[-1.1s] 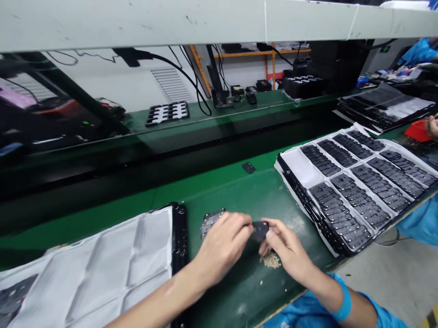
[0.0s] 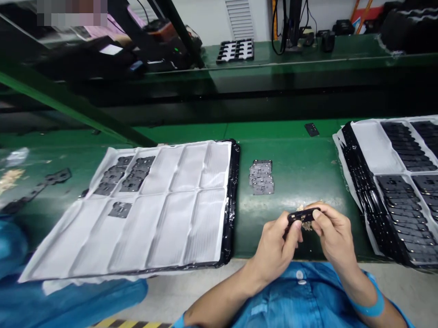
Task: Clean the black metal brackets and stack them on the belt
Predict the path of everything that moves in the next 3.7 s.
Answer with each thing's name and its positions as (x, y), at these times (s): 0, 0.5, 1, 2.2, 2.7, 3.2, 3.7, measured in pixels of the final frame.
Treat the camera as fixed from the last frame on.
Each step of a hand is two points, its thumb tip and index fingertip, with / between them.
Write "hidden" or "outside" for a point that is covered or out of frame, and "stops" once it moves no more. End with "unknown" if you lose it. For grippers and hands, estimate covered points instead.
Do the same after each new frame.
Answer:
left hand: (299, 223)/(299, 237) (299, 222)/(298, 237) (300, 221)/(297, 236) (291, 209)/(292, 214) (292, 207)/(293, 215) (294, 210)/(295, 214) (292, 208)/(297, 215)
right hand: (312, 210)/(303, 215) (310, 210)/(302, 216) (309, 213)/(302, 216) (309, 216)/(305, 222) (309, 221)/(303, 221) stops

